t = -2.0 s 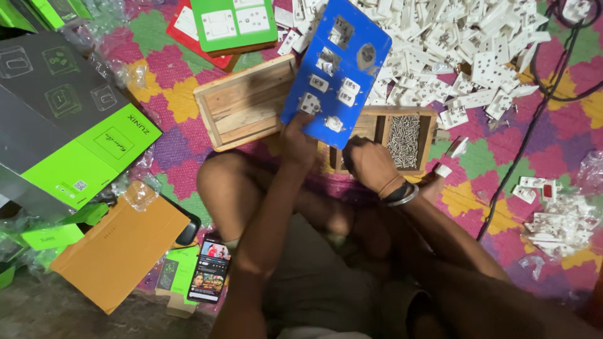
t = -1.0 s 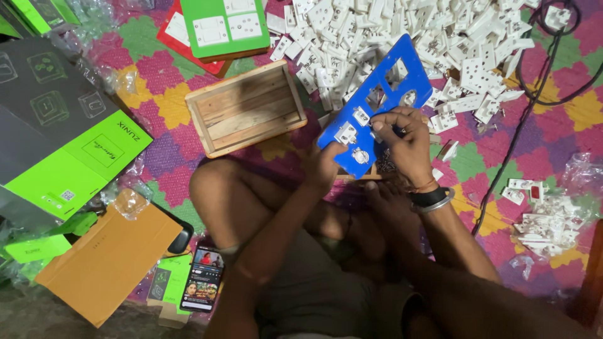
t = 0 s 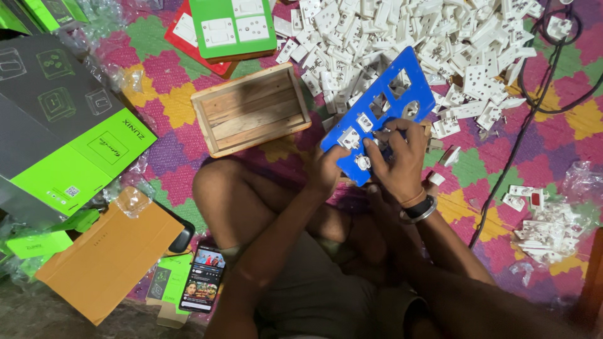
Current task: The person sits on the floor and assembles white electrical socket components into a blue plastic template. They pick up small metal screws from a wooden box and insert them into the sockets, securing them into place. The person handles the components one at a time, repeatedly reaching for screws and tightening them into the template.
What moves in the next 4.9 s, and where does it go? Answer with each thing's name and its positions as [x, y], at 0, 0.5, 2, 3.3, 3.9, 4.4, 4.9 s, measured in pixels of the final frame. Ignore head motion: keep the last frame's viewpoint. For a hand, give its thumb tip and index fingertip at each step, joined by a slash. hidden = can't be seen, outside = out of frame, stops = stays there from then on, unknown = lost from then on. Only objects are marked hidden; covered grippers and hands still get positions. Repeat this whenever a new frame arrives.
blue plastic switchboard panel: [377, 113] [380, 111] [331, 86] [395, 130] [395, 130] [398, 133] [402, 134]
left hand: [345, 148]/[352, 143] [347, 151]/[352, 145] [301, 130]/[298, 117] [361, 163]/[375, 136] [362, 163]/[376, 138] [365, 166]/[377, 136] [367, 170]/[383, 136]
right hand: [369, 141]/[380, 136] [375, 135]/[383, 131] [345, 169]/[354, 159] [389, 134]/[391, 131] [389, 133]/[392, 132] [397, 127]/[408, 127] [403, 128]/[415, 128]

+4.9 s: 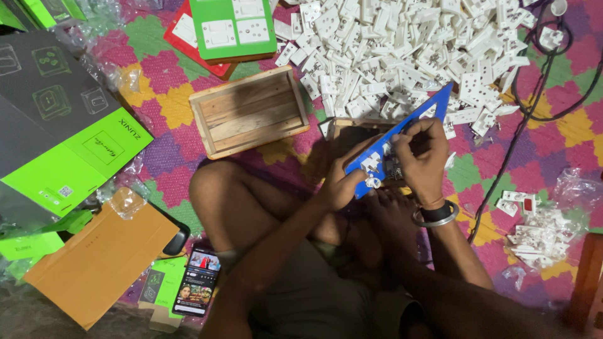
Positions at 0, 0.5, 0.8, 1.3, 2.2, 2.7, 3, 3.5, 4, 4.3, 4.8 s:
blue plastic switchboard panel: [398, 137] [400, 107] [360, 109] [347, 104] [371, 119] [353, 103] [356, 111] [365, 118] [370, 121] [369, 120] [349, 109]
white electrical socket: hidden hidden hidden hidden [382, 136] [368, 124] [372, 130] [378, 137] [382, 139] [381, 139] [366, 123]
left hand: [363, 173]/[379, 139] [348, 150]/[368, 132] [289, 117]/[312, 101] [285, 113]/[307, 100] [311, 119]/[329, 112] [290, 113]/[308, 103] [299, 115]/[317, 109] [308, 119]/[324, 111] [312, 121]/[331, 115] [309, 122]/[331, 116] [295, 114]/[311, 108]
right hand: [399, 132]/[410, 132] [434, 132]/[425, 128] [397, 143]/[390, 134] [484, 122]/[488, 109] [391, 148]/[398, 140] [379, 167]/[389, 158] [391, 160]/[390, 152] [389, 154]/[386, 148] [388, 155]/[386, 150] [385, 152]/[393, 161] [380, 166]/[386, 159]

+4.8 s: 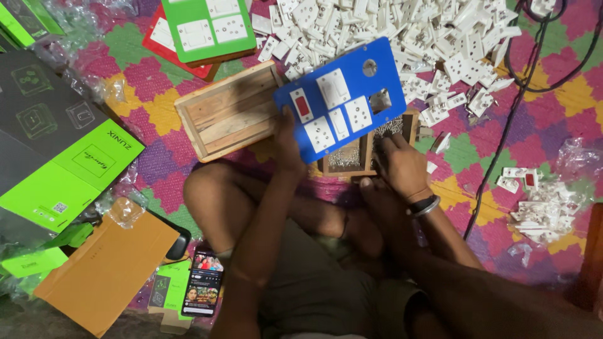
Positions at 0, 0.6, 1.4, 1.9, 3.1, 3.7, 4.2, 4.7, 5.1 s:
blue plastic switchboard panel: [340, 100] [351, 109] [368, 122] [368, 122] [400, 126] [349, 102] [310, 101] [323, 97] [355, 108]
white electrical socket: [358, 113] [367, 123] [378, 138] [377, 139] [396, 141] [333, 100] [292, 90] [310, 90] [346, 104]
left hand: [286, 110]/[302, 102] [298, 112]/[316, 106] [316, 124]/[330, 124] [316, 126]/[329, 124] [368, 192]/[391, 153] [283, 144]/[309, 114] [260, 136]/[281, 115] [277, 133]/[296, 120] [307, 145]/[322, 130]
right hand: [377, 155]/[383, 147] [408, 149]/[407, 149] [388, 130]/[387, 126] [386, 129]/[389, 129] [458, 107]/[448, 106] [446, 72]/[461, 43] [350, 171]/[343, 163] [348, 177]/[343, 172] [389, 126]/[390, 119]

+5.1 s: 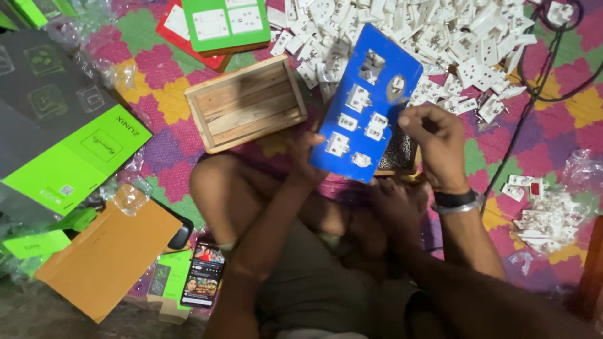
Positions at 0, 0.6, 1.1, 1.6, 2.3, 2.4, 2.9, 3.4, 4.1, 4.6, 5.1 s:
blue plastic switchboard panel: [367, 103] [376, 114] [376, 115] [375, 115] [381, 118] [381, 121] [381, 121] [380, 120] [380, 120] [350, 90] [323, 85]
white electrical socket: [358, 98] [371, 111] [369, 108] [369, 109] [374, 112] [376, 115] [376, 116] [376, 114] [375, 115] [339, 84] [311, 77]
left hand: [317, 139]/[333, 124] [336, 147]/[356, 108] [330, 141]/[357, 108] [330, 143]/[353, 106] [336, 147]/[360, 110] [335, 149]/[358, 111] [338, 152]/[360, 110] [336, 150]/[358, 111] [337, 149]/[360, 111] [304, 124]/[325, 112] [281, 125]/[295, 116]
right hand: [401, 122]/[402, 115] [387, 119]/[384, 116] [382, 127]/[385, 123] [374, 132]/[385, 118] [387, 123]/[392, 119] [388, 125]/[392, 119] [388, 126]/[394, 123] [379, 133]/[396, 123] [377, 135]/[394, 121] [390, 133]/[394, 132] [343, 159]/[354, 161]

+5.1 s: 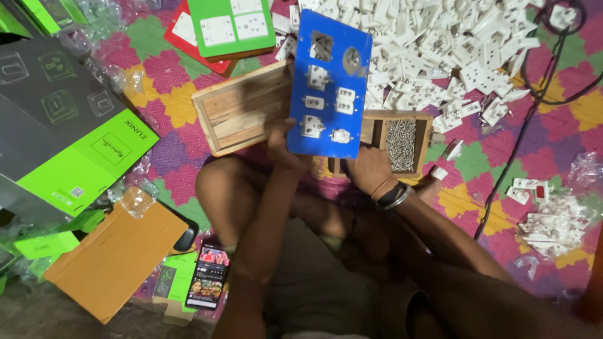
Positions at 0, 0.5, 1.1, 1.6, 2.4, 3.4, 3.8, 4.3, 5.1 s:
blue plastic switchboard panel: [329, 85] [339, 89] [323, 84] [333, 93] [371, 110] [388, 136] [392, 141] [391, 141] [326, 96]
white electrical socket: [318, 77] [331, 83] [310, 76] [322, 81] [368, 103] [387, 131] [390, 132] [395, 134] [315, 87]
left hand: [287, 124]/[300, 115] [307, 129]/[309, 131] [284, 120]/[294, 117] [291, 124]/[307, 100] [332, 144]/[341, 121] [350, 156]/[380, 121] [356, 161]/[384, 123] [355, 158]/[384, 123] [285, 129]/[300, 107]
right hand: [347, 158]/[357, 161] [359, 159]/[362, 150] [494, 137]/[492, 131] [362, 165]/[366, 167] [404, 125]/[406, 122] [394, 127]/[395, 120] [397, 127]/[403, 123] [416, 120]/[409, 118] [365, 170]/[365, 162]

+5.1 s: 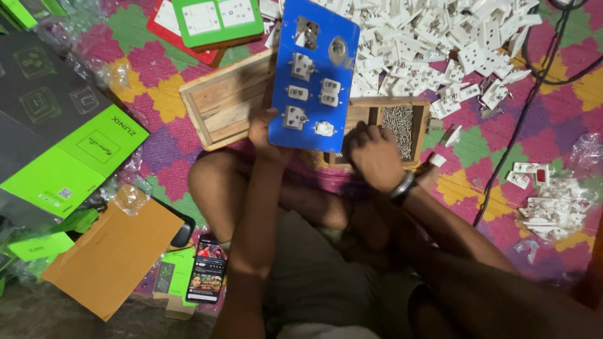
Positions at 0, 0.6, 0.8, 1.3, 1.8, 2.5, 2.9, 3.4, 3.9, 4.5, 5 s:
blue plastic switchboard panel: [314, 75] [325, 64] [334, 66] [379, 130] [379, 134] [383, 135] [383, 134] [383, 137] [388, 143] stops
white electrical socket: [301, 66] [316, 49] [330, 52] [381, 126] [383, 128] [386, 129] [388, 129] [387, 127] [393, 134] stops
left hand: [272, 113]/[287, 88] [278, 98]/[285, 70] [292, 100]/[297, 66] [340, 149]/[374, 110] [342, 150]/[372, 115] [347, 155]/[378, 116] [348, 156]/[378, 117] [347, 150]/[376, 119] [349, 149]/[379, 125] stops
right hand: [358, 152]/[358, 144] [352, 144]/[350, 137] [381, 120]/[380, 117] [388, 122]/[388, 114] [392, 125]/[392, 117] [390, 125]/[396, 120] [404, 117]/[405, 116] [405, 121]/[407, 119] [406, 125]/[404, 123] [396, 123]/[397, 122] [397, 126]/[399, 122]

